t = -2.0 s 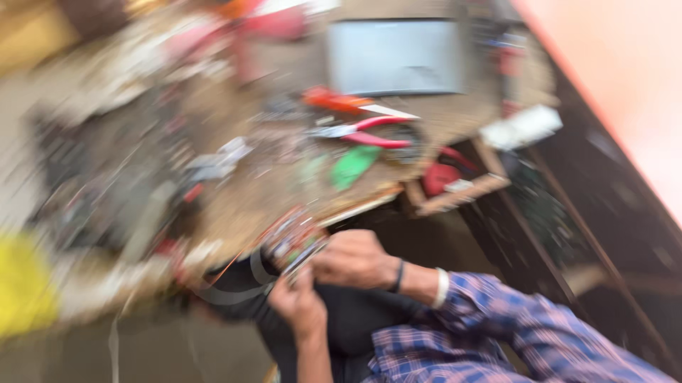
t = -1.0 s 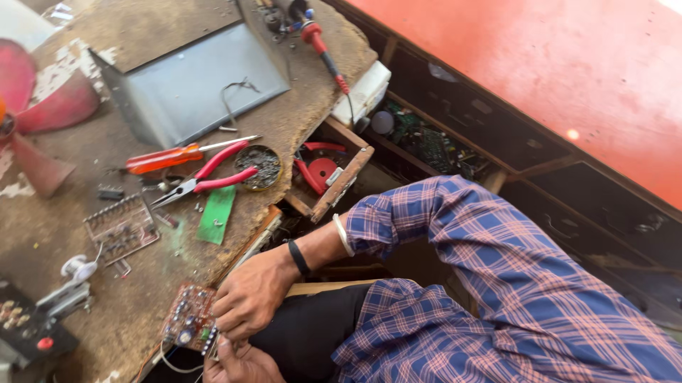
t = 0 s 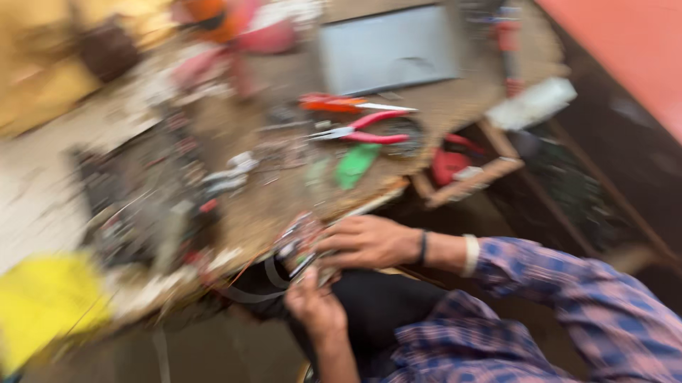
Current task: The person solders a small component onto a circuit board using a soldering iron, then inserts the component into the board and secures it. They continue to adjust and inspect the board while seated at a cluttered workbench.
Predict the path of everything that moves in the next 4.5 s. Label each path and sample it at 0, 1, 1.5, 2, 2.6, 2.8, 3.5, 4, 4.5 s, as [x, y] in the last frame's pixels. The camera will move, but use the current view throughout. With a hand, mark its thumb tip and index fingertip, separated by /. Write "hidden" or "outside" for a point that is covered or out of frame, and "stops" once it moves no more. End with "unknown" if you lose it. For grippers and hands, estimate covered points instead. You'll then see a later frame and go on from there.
brown circuit board with metal heat sink: [302, 245] [296, 254] [255, 242] [250, 244] [265, 225] [268, 231] stops
left hand: [311, 272]/[312, 260] [303, 260]/[286, 252] [251, 259]/[241, 250] [255, 254]/[243, 244] [264, 246]/[249, 236] [267, 247]/[251, 238] [272, 249]/[255, 239] stops
right hand: [344, 263]/[322, 261] [317, 246]/[298, 238] [345, 168]/[342, 162] [325, 200]/[318, 193] [290, 223]/[284, 217] [279, 228]/[277, 219] [277, 234]/[276, 223] stops

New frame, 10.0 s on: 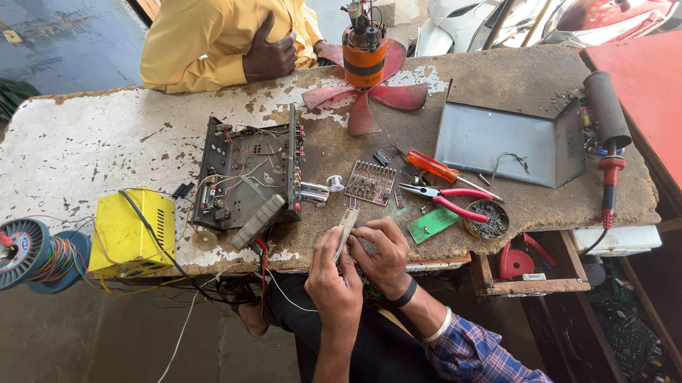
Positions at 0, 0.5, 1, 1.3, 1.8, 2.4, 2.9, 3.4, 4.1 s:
brown circuit board with metal heat sink: [346, 230] [346, 231] [346, 230] [347, 230] [348, 230] [356, 233] [358, 232] [361, 235] [362, 239]
left hand: [345, 246]/[337, 227] [344, 246]/[338, 226] [344, 246]/[338, 227] [343, 246]/[338, 227] [345, 248]/[339, 227] [353, 250]/[346, 230] [355, 251]/[348, 230] [357, 255]/[350, 232] [362, 257]/[355, 233]
right hand: [349, 235]/[356, 229] [349, 237]/[356, 229] [348, 237]/[357, 229] [350, 237]/[356, 229] [351, 238]/[357, 232] [360, 240]/[362, 237] [362, 242]/[367, 236] [368, 240]/[367, 246] [369, 244]/[375, 239]

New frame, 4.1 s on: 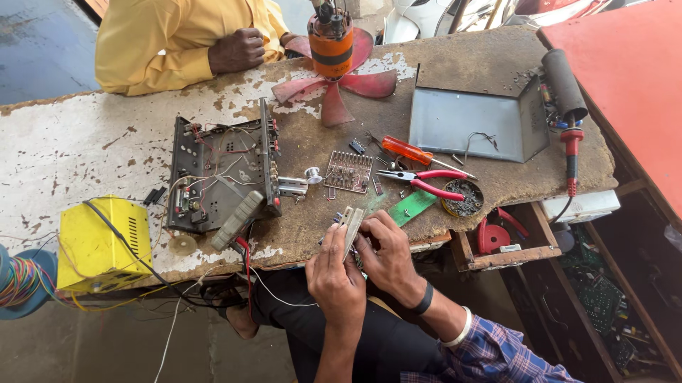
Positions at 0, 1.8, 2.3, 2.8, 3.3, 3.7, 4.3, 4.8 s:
brown circuit board with metal heat sink: [347, 231] [331, 258] [333, 247] [333, 250] [334, 253] [329, 251] stops
orange-handled screwdriver: [423, 156] [423, 156] [423, 156] [408, 146] [429, 129] [331, 256] [329, 270] [319, 289]
left hand: [349, 249]/[340, 226] [314, 295]/[301, 275] [332, 281]/[329, 269] [341, 272]/[339, 265] [344, 274]/[338, 267] stops
right hand: [355, 235]/[360, 230] [363, 274]/[360, 257] [376, 268]/[370, 248] [406, 159]/[411, 139] [416, 150]/[440, 108] [353, 256]/[329, 225] [348, 274]/[331, 260] [351, 288]/[321, 298]

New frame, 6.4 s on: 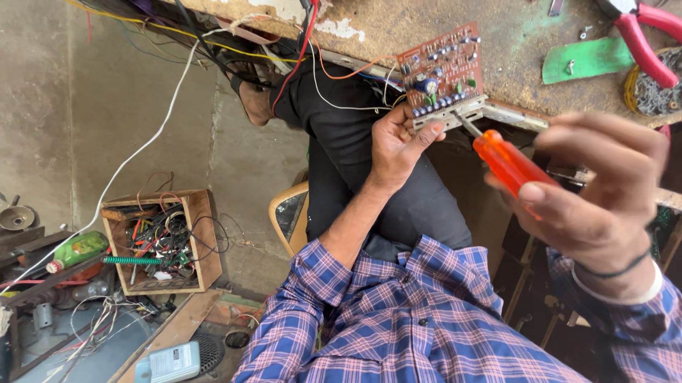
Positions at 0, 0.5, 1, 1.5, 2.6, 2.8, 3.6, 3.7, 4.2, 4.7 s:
brown circuit board with metal heat sink: [443, 79] [453, 74] [464, 60] [458, 67] [458, 76] [459, 75] [480, 60] stops
orange-handled screwdriver: [499, 156] [529, 158] outside outside stops
left hand: [438, 125]/[436, 113] [436, 120]/[432, 116] [426, 102]/[444, 98] [422, 106]/[443, 100] [439, 134]/[437, 130] [442, 133]/[440, 128] [448, 120]/[448, 118] [450, 118]/[449, 117] [449, 121]/[449, 117] [453, 124]/[452, 118]
right hand: [491, 172]/[526, 171] [502, 162]/[594, 153] outside [649, 1]/outside [501, 118]/[510, 107] [474, 130]/[481, 123] [478, 122]/[480, 106] [477, 122]/[483, 102] [472, 118]/[484, 105] [474, 123]/[487, 109]

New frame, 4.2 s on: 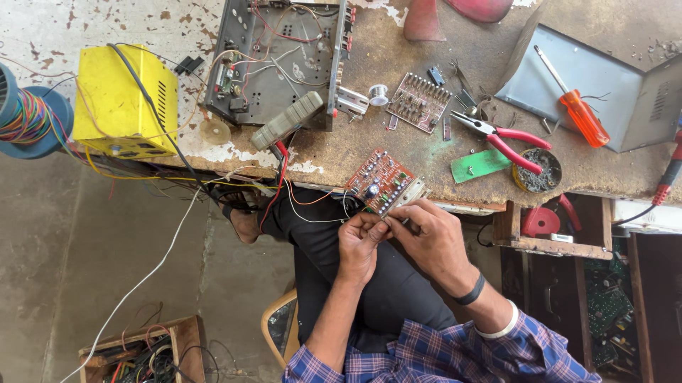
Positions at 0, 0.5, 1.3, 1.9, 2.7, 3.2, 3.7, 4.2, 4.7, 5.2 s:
brown circuit board with metal heat sink: [384, 185] [386, 186] [385, 191] [388, 188] [377, 172] [366, 160] [369, 161] [365, 162] [360, 162] [373, 160]
left hand: [382, 225]/[382, 222] [385, 226]/[384, 222] [385, 232]/[386, 223] [383, 213]/[385, 201] [354, 195]/[353, 187] [348, 188]/[340, 175] [358, 189]/[348, 178] [352, 192]/[343, 179] [348, 190]/[339, 179] [364, 188]/[351, 175]
right hand: [390, 222]/[395, 212] [393, 225]/[398, 214] [406, 234]/[396, 217] [396, 225]/[388, 208] [449, 196]/[457, 181] [478, 172]/[475, 169] [478, 175]/[480, 170] [389, 193]/[392, 187] [357, 188]/[363, 182] [366, 185]/[370, 177]

